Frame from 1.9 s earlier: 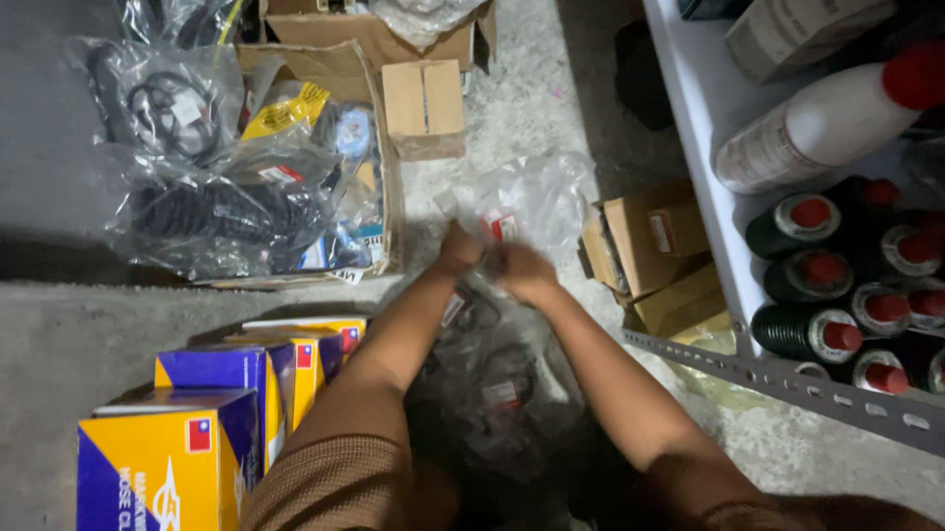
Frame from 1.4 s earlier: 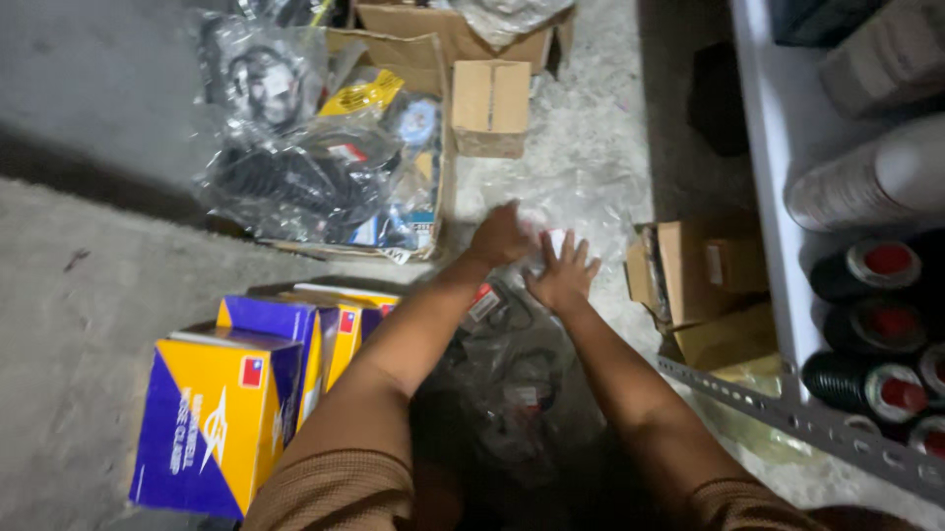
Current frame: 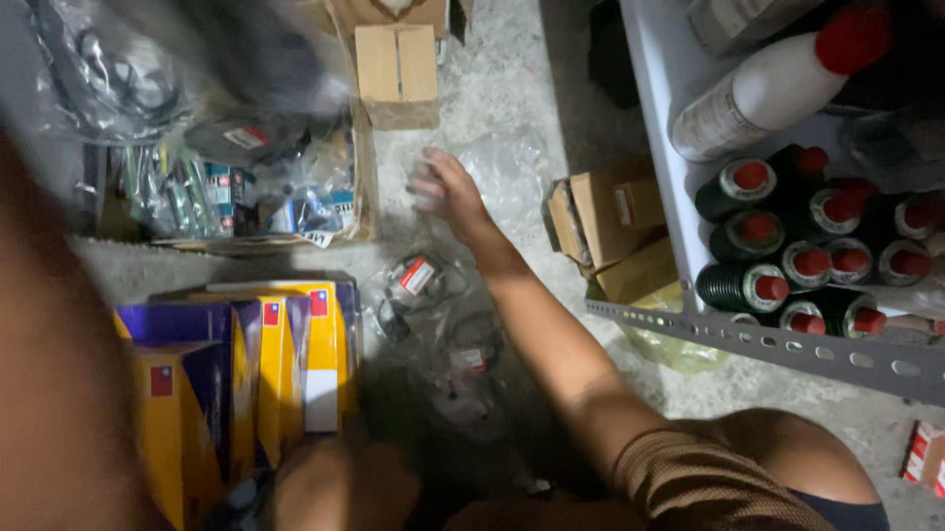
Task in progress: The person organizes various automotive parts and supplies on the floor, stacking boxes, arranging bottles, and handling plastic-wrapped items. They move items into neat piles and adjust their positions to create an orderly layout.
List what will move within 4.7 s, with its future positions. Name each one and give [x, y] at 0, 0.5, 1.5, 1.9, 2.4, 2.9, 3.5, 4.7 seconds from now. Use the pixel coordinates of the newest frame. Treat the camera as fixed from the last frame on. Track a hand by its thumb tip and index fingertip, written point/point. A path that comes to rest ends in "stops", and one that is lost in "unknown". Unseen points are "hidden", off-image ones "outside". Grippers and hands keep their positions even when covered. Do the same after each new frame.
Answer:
crumpled clear bag with red label: [499, 184] [499, 184] [499, 184] [499, 184] [499, 184] [499, 184] [484, 179] [512, 109]
bagged black ribbed air hose: [301, 136] [439, 113] [412, 47] [412, 69] [482, 53] [551, 67] [576, 52] [576, 52]
right hand: [438, 150]/[420, 147] [496, 145]/[467, 141] [442, 173]/[542, 118] [447, 174]/[483, 106] [494, 106]/[537, 69] [557, 89]/[597, 93] [504, 152]/[552, 141] [544, 121]/[556, 124]

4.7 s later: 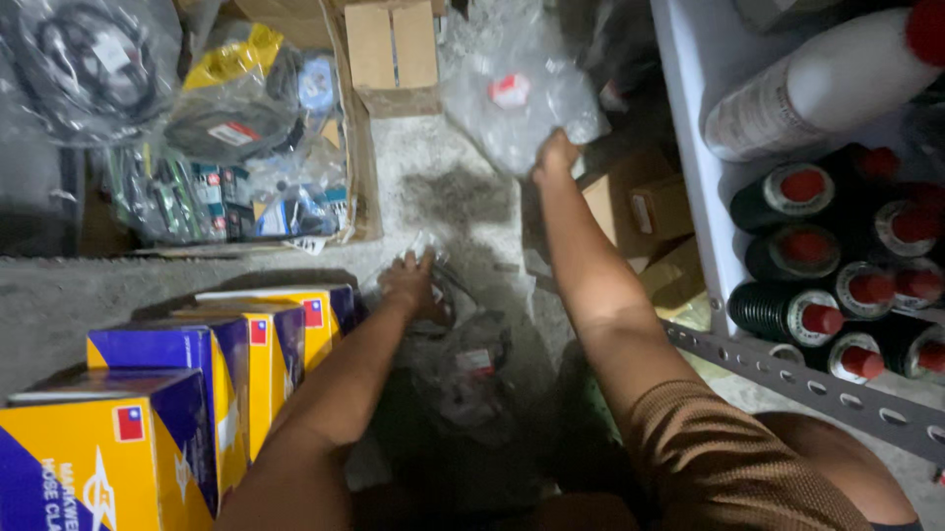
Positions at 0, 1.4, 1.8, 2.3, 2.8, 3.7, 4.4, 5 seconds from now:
bagged black gasket with red label: [436, 295] [470, 126] [561, 77] [497, 173] [470, 211] [472, 196] stops
bagged black gasket with red label: [229, 128] [229, 128] [229, 128] [229, 128] [250, 128] [493, 245] [485, 247] [476, 236]
small bag of black ring seals: hidden hidden hidden hidden [453, 259] hidden [117, 69] [126, 67]
left hand: [447, 325]/[426, 244] [450, 90]/[453, 61] [453, 133]/[455, 101] [461, 186]/[441, 182] [278, 147]/[248, 123] [432, 132]/[416, 119] [222, 12]/outside [216, 43]/[226, 64]
right hand: [556, 106]/[570, 109] [498, 119]/[525, 82] [566, 108]/[559, 91] [504, 166]/[487, 163] [469, 229]/[469, 233] [525, 186]/[533, 180] [509, 185]/[531, 169] [480, 220]/[492, 194]

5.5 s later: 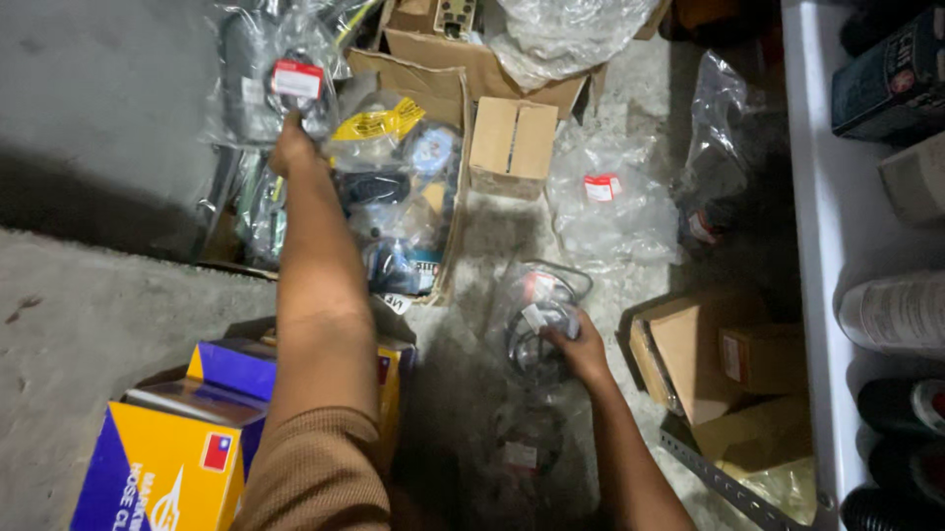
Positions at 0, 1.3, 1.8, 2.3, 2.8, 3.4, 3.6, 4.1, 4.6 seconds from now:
small bag of black ring seals: [297, 81] [567, 291] [631, 293] [666, 303] [574, 393] stops
large bagged gasket with white label: [266, 81] [526, 268] [529, 216] [525, 199] [532, 203] [504, 242] [518, 226] [539, 227] [551, 209]
left hand: [296, 92]/[291, 127] [513, 251]/[514, 257] [494, 221]/[503, 207] [472, 195]/[480, 183] [475, 199]/[488, 187] [495, 178]/[496, 175] [524, 132]/[534, 113] [489, 178]/[487, 145] [511, 166]/[509, 155]
right hand: [541, 326]/[558, 301] [621, 273]/[615, 261] [670, 264]/[661, 245] [687, 264]/[669, 254] [562, 276]/[560, 268] [605, 255]/[632, 213] [576, 200]/[592, 161] [601, 202]/[584, 191] [508, 323]/[528, 290]

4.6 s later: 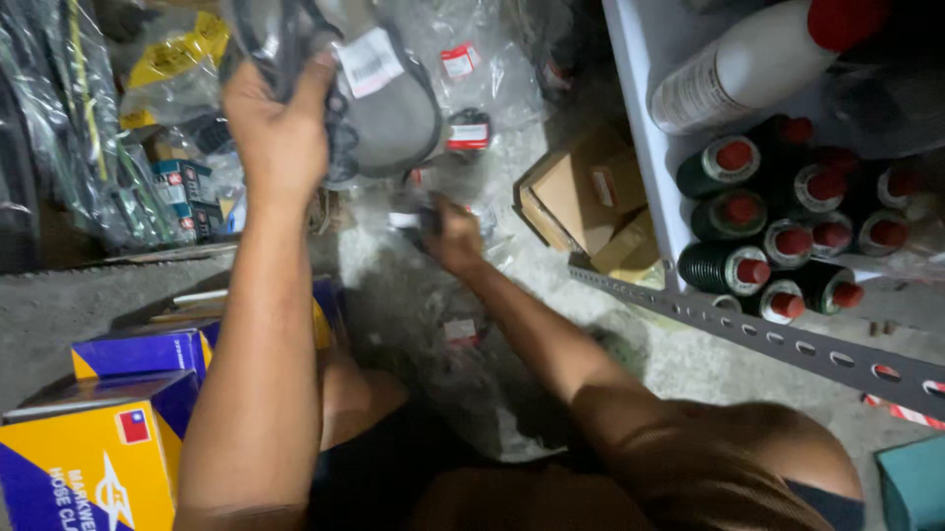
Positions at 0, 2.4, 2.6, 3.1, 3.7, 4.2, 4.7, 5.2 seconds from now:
bagged black gasket with red label: [436, 180] hidden [406, 312] [385, 293] stops
bagged black gasket with red label: [421, 224] [388, 232] stops
large bagged gasket with white label: [354, 81] [341, 163] [328, 158] [304, 147] [334, 153] [283, 139] [270, 121] [269, 123]
small clear bag with pale pink label: hidden hidden [454, 365] [455, 169] [441, 180] stops
bagged black gasket with red label: hidden hidden hidden [465, 395] [460, 376] [433, 332] [479, 152] [514, 146]
left hand: [327, 54]/[321, 43] [249, 115]/[244, 104] [250, 112]/[234, 78] [228, 97]/[219, 77] [224, 96]/[221, 87] [214, 95]/[204, 68] [172, 88]/[165, 59] [169, 92]/[176, 74]
right hand: [417, 228]/[426, 190] [440, 372]/[438, 346] [434, 348]/[430, 314] [462, 152]/[458, 117] [443, 366]/[427, 348] [419, 329]/[417, 311] [513, 95]/[511, 77] [544, 81]/[542, 64]

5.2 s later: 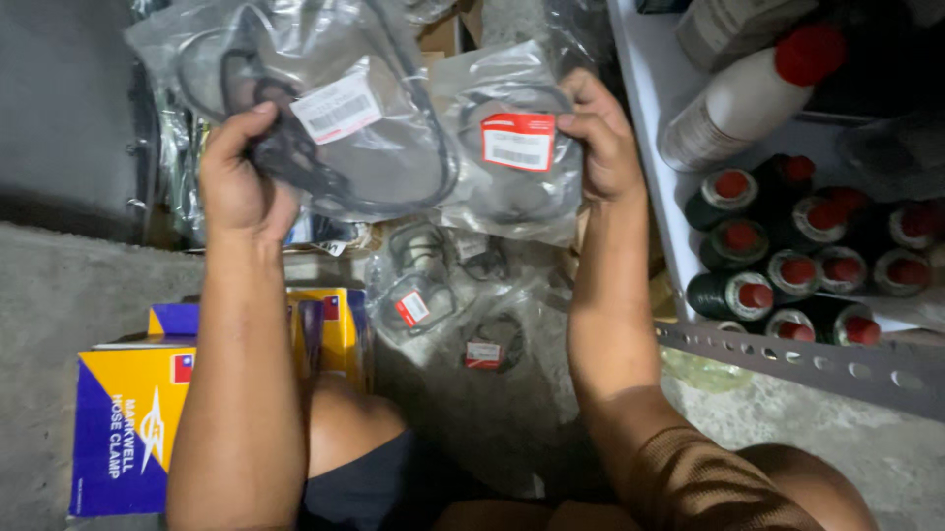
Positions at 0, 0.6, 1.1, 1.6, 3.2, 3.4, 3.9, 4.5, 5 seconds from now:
bagged black gasket with red label: [412, 307] [412, 307] [412, 307] [412, 307] [418, 301] [422, 311] [411, 141] [440, 84] [500, 102]
large bagged gasket with white label: [325, 115] [345, 112] [370, 134] [362, 128] [537, 247] stops
bagged black gasket with red label: [517, 150] [522, 118] [487, 123] [484, 127] [530, 167] [532, 170] [551, 117] [530, 121] [572, 106]
left hand: [261, 109]/[269, 96] [281, 101]/[292, 94] [342, 130]/[343, 108] [310, 103]/[324, 93] [428, 273]/[430, 250] [425, 295]/[427, 280] [385, 159]/[385, 145] [421, 139]/[419, 101] [424, 137]/[440, 113]
right hand: [565, 120]/[565, 106] [577, 108]/[590, 49] [544, 88]/[532, 52] [540, 65]/[531, 51] [570, 108]/[568, 121] [556, 96]/[563, 79] [597, 84]/[588, 65] [569, 93]/[546, 71] [557, 89]/[550, 61]

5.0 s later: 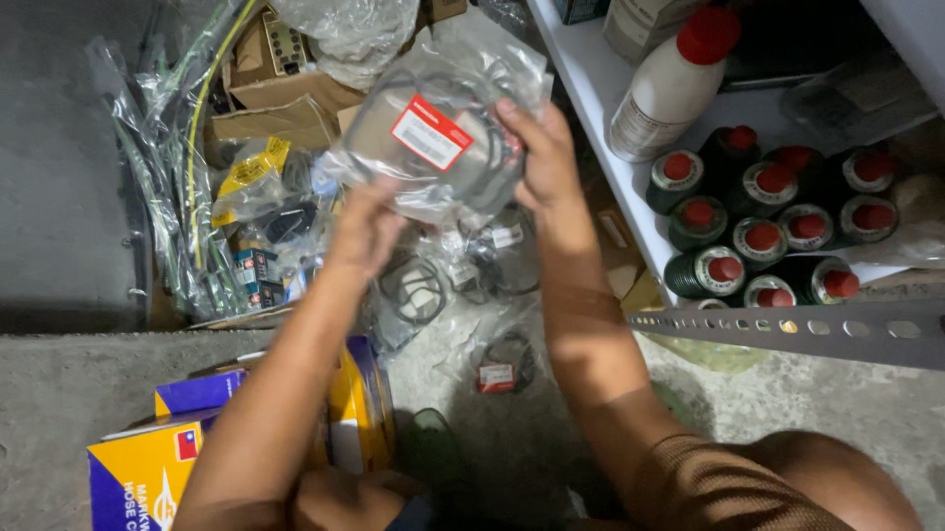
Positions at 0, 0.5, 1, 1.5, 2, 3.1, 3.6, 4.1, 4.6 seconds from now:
bagged black gasket with red label: [425, 136] [442, 195] [381, 167] [351, 153] [354, 185] [329, 116] [392, 76] [355, 160] [426, 205]
bagged black gasket with red label: [495, 125] [476, 141] [495, 154] [494, 159] [500, 109] [553, 203] [465, 196] [442, 190] [453, 206]
left hand: [387, 178]/[400, 152] [395, 159]/[411, 152] [326, 127]/[329, 121] [283, 120]/[281, 111] [288, 140]/[295, 136] [226, 106]/[228, 96] [258, 115]/[256, 104] [325, 121]/[314, 115] [389, 141]/[389, 137]
right hand: [502, 108]/[492, 84] [488, 127]/[468, 119] [522, 96]/[490, 100] [522, 100]/[490, 101] [507, 104]/[507, 100] [526, 131]/[497, 132] [488, 136]/[477, 132] [466, 135]/[466, 132] [443, 150]/[461, 141]

